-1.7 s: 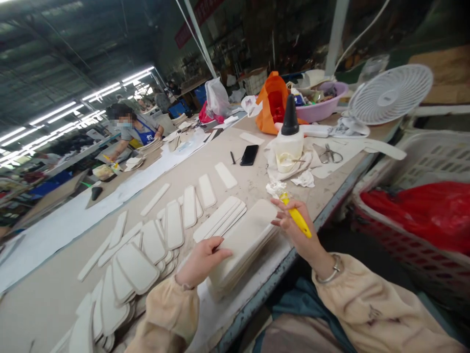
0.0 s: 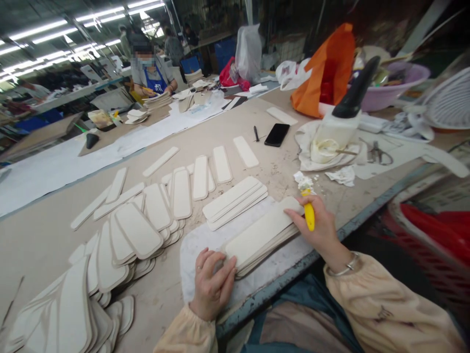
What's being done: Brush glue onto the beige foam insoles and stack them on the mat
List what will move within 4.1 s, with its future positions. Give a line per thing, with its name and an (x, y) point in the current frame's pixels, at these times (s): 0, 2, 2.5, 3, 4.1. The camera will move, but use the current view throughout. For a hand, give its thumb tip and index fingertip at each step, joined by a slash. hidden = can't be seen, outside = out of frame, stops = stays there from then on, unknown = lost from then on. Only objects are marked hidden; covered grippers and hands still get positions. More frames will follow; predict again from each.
yellow glue brush: (308, 209) (311, 214) (319, 212) (324, 185) (336, 178)
beige foam insole: (261, 233) (263, 235) (262, 236) (269, 231) (330, 251)
right hand: (289, 211)/(301, 204) (298, 214)/(302, 208) (298, 212)/(311, 208) (299, 194)/(313, 185) (316, 187)/(325, 179)

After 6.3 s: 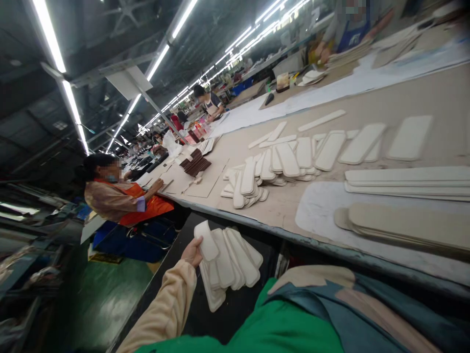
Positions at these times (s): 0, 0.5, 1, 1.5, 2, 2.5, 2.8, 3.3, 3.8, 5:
yellow glue brush: hidden hidden hidden outside (451, 214) outside outside (464, 230) outside outside

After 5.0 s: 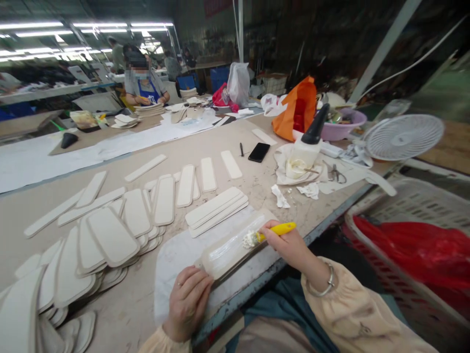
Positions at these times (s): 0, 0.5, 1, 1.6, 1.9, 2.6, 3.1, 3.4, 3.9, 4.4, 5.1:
yellow glue brush: (272, 232) (305, 215) (300, 214) (323, 209) (327, 209) (308, 211) (296, 218) (281, 223) (283, 223) (283, 224) (287, 219)
beige foam insole: (212, 206) (212, 206) (212, 206) (212, 206) (217, 202) (251, 214) (247, 229) (242, 241) stops
left hand: (207, 282)/(214, 279) (207, 282)/(214, 279) (206, 282)/(214, 280) (191, 250)/(192, 241) (200, 216)/(198, 209) (219, 234)/(212, 234) (222, 247)/(216, 248) (203, 247)/(204, 244) (195, 282)/(199, 273) (206, 285)/(214, 271) (206, 281)/(218, 271)
right hand: (264, 229)/(264, 238) (294, 210)/(291, 215) (290, 209)/(286, 216) (314, 203)/(306, 206) (320, 201)/(310, 204) (298, 209)/(299, 206) (279, 219)/(284, 215) (263, 225)/(276, 221) (265, 223)/(278, 221) (266, 225)/(278, 223) (274, 220)/(281, 217)

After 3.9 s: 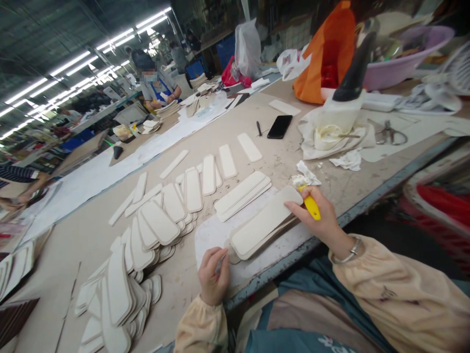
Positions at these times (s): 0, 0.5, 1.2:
left hand: (226, 258)/(228, 252) (236, 261)/(241, 250) (236, 258)/(244, 250)
right hand: (289, 204)/(304, 201) (289, 205)/(304, 202) (299, 200)/(307, 196)

